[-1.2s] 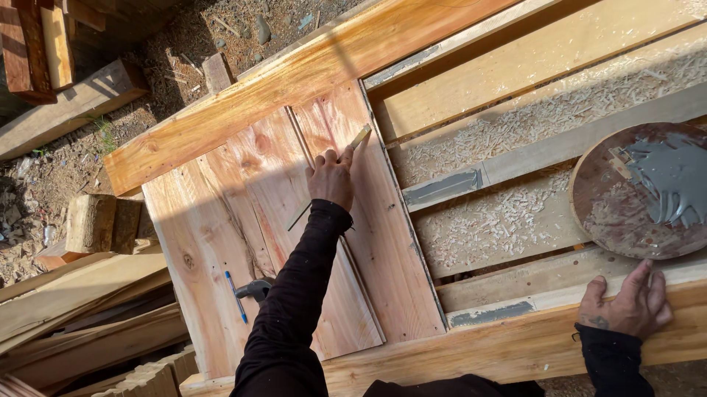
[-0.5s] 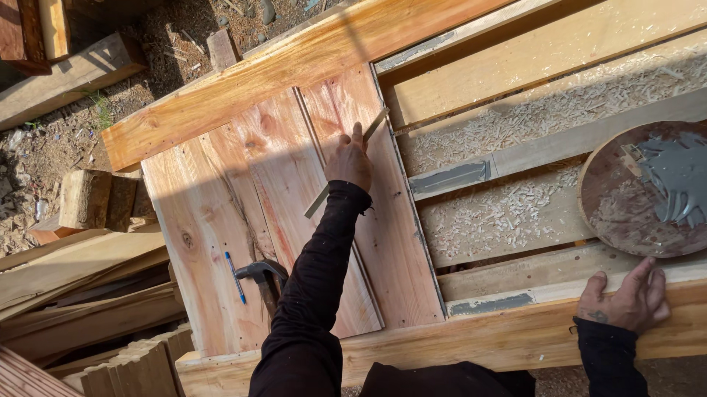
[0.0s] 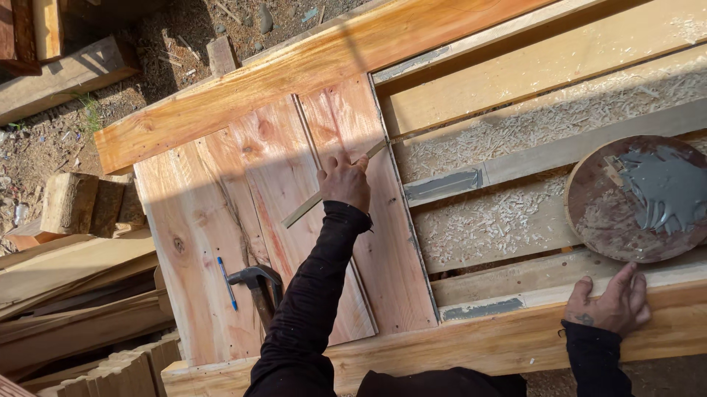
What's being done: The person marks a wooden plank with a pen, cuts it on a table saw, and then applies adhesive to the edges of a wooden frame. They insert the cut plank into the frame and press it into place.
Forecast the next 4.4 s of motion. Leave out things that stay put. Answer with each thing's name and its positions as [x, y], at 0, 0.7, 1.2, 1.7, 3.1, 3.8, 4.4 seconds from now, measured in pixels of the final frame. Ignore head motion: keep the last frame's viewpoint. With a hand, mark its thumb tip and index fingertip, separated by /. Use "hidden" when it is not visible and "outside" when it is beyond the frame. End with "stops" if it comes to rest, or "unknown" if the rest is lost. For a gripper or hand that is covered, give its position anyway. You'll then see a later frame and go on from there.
thin wooden spreader stick: [336, 183] [336, 166] [347, 184] [379, 192] [378, 207] [491, 241] [660, 256]
left hand: [358, 160]/[367, 142] [353, 172]/[368, 152] [361, 179]/[379, 161] [384, 184]/[387, 168] [378, 216]/[387, 187] [493, 256]/[486, 242] [503, 303]/[500, 288]
right hand: [586, 277]/[631, 265] [587, 276]/[632, 264] [590, 274]/[637, 260] [589, 273]/[635, 259] [589, 271]/[627, 257] [582, 269]/[624, 256] [701, 365]/outside

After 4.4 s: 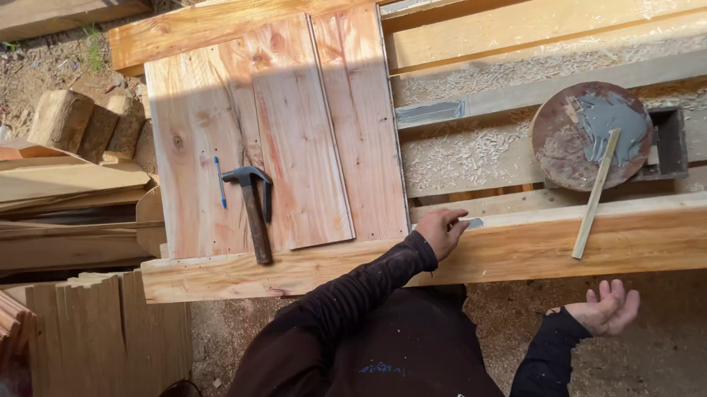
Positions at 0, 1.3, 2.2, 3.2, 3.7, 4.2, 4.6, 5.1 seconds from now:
cut pinkish wooden plank: [300, 135] [322, 132] [424, 127] [417, 122] [407, 146] [408, 130] [395, 123] [397, 141]
claw hammer with wooden handle: [253, 207] [253, 207] [253, 207] [253, 207] [253, 223] [227, 182] [342, 264] [383, 260]
left hand: [460, 224]/[459, 214] [332, 258]/[322, 234] [421, 247]/[399, 219] [386, 234]/[361, 214] [262, 229]/[248, 231] [247, 198]/[240, 202] [350, 274]/[343, 270] [382, 278]/[371, 272]
right hand: [612, 288]/[628, 282] [390, 167]/[411, 194] [464, 154]/[474, 183] [478, 186]/[486, 196] [446, 220]/[451, 219] [437, 202]/[445, 206] [436, 207]/[446, 202] [434, 209]/[444, 207]

